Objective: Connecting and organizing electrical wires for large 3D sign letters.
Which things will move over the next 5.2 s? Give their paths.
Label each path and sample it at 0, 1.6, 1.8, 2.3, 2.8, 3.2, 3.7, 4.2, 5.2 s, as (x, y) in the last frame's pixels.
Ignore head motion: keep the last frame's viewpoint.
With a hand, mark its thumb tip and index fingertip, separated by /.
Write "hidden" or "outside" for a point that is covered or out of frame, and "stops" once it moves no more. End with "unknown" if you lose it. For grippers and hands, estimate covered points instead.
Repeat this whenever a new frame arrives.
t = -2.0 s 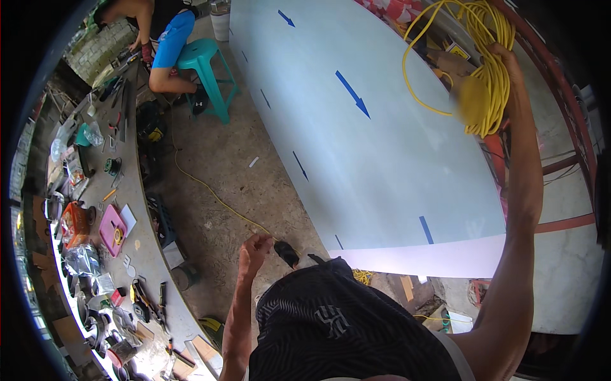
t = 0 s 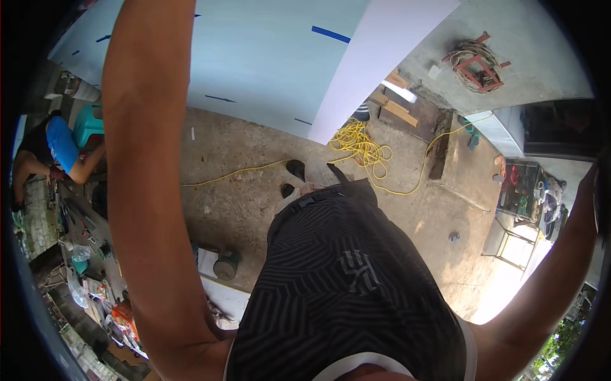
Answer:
yellow extension cord with socket head: hidden (499, 76) (493, 107) (472, 251) (414, 274) (377, 284) (368, 307) (361, 269) (365, 265)

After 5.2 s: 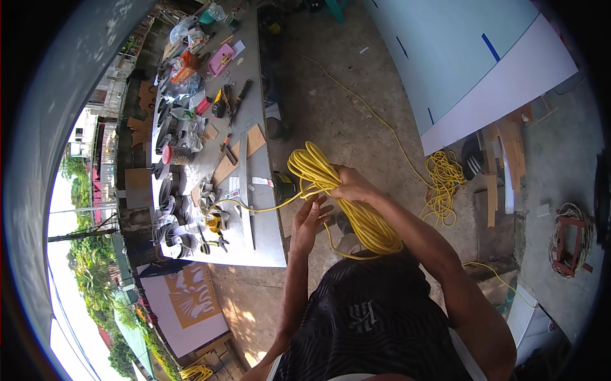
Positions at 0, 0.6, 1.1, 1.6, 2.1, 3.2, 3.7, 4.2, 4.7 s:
yellow extension cord with socket head: (344, 195) (325, 178) (345, 171) (331, 167) (318, 176) (295, 198) (303, 200) (279, 192) (289, 186)
left hand: (315, 203)/(320, 194) (306, 190)/(323, 182) (303, 191)/(296, 185) (326, 179)/(334, 169) (337, 184)/(330, 164) (290, 197)/(305, 167) (271, 196)/(285, 171) (237, 190)/(250, 160) (271, 163)/(280, 158)
right hand: (333, 192)/(325, 173) (327, 182)/(315, 162) (345, 169)/(330, 138) (326, 164)/(322, 140) (322, 139)/(314, 147) (336, 143)/(336, 144) (369, 150)/(370, 150) (408, 200)/(409, 203) (436, 205)/(444, 197)

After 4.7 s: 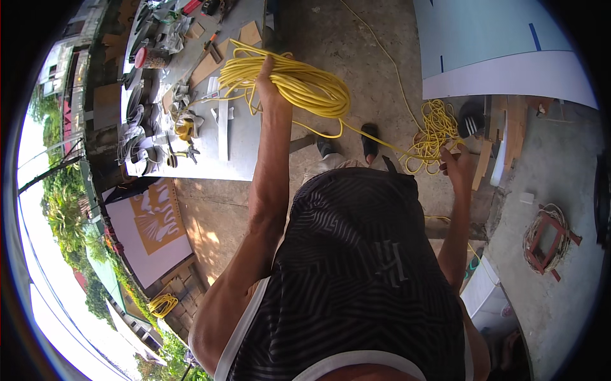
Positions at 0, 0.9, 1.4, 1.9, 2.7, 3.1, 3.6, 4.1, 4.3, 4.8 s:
yellow extension cord with socket head: (284, 86) (355, 97) (368, 112) (364, 120) (407, 102) (354, 80) (301, 77) (279, 91) (260, 86) (233, 48)
left hand: (267, 58)/(278, 54) (356, 85)/(357, 82) (348, 115)/(353, 104) (352, 110)/(356, 107) (318, 96)/(328, 89) (308, 101)/(298, 71) (288, 80)/(291, 79) (206, 148)/(204, 146) (165, 136)/(162, 130) (117, 62)/(103, 49)
right hand: (443, 145)/(451, 141) (374, 104)/(365, 97) (386, 121)/(376, 111) (379, 134)/(370, 118) (429, 134)/(420, 95) (390, 110)/(374, 65) (330, 108)/(309, 69) (344, 112)/(327, 70) (338, 104)/(322, 66) (291, 39)/(285, 22)

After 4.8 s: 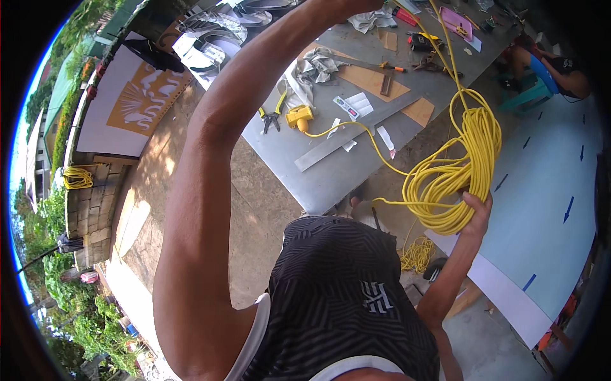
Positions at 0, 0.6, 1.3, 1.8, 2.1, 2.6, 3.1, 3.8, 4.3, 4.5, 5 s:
yellow extension cord with socket head: (461, 173) (459, 148) (457, 177) (405, 216) (390, 223) (398, 225) (392, 222) (379, 236) (388, 225) (385, 225) (378, 220)
left hand: outside (321, 136)/(318, 133) (282, 31)/(287, 26) (371, 239)/(388, 202) (379, 209)/(373, 204) (399, 232)/(389, 230) (393, 221)/(386, 231) (377, 205)/(386, 207) (364, 207)/(367, 206) (356, 212)/(363, 210) (354, 196)/(365, 206)
right hand: (467, 198)/(474, 178) (473, 169)/(475, 150) (464, 206)/(471, 185) (407, 226)/(411, 214) (399, 226)/(400, 214) (394, 226)/(394, 219) (385, 230)/(389, 225) (402, 249)/(393, 239) (419, 241)/(416, 236) (421, 235)/(417, 231) (420, 237)/(399, 232)

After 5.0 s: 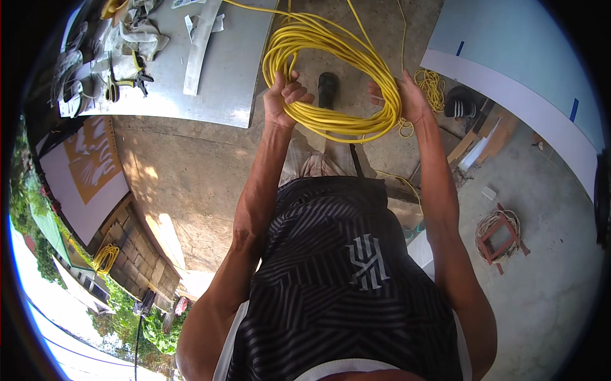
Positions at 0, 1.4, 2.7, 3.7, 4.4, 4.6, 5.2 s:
yellow extension cord with socket head: (332, 76) (299, 57) (333, 55) (335, 62) (334, 57) (328, 56) (322, 63)
left hand: (276, 71)/(296, 72) (328, 81)/(313, 74) (361, 80)/(347, 61) (338, 67)/(346, 69) (332, 79)/(324, 87) (338, 68)/(336, 76) (344, 93)/(331, 69)
right hand: (406, 69)/(375, 75) outside (371, 59)/(397, 50) (336, 86)/(333, 70) (346, 61)/(336, 55) (346, 82)/(325, 62) (339, 88)/(321, 71)

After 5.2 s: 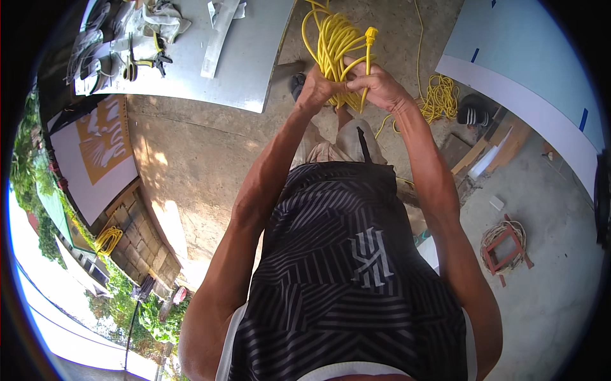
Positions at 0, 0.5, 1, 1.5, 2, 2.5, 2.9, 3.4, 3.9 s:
yellow extension cord with socket head: (337, 55) (316, 55) (320, 53) (325, 43) (337, 37) (329, 26) (354, 36) (367, 45) (353, 39)
left hand: (357, 85)/(346, 62) (307, 67)/(316, 57) (317, 61)/(317, 60) (331, 53)/(334, 54) (336, 57)/(337, 54) (334, 51)/(330, 53) (347, 49)/(339, 51) (365, 57)/(362, 54) (318, 81)/(317, 82)
right hand: (353, 79)/(336, 63) (503, 130)/(497, 118) (506, 180)/(500, 173) (530, 314)/(534, 308) outside outside (474, 369)/(477, 365) (476, 352)/(479, 348) (464, 358)/(470, 358)

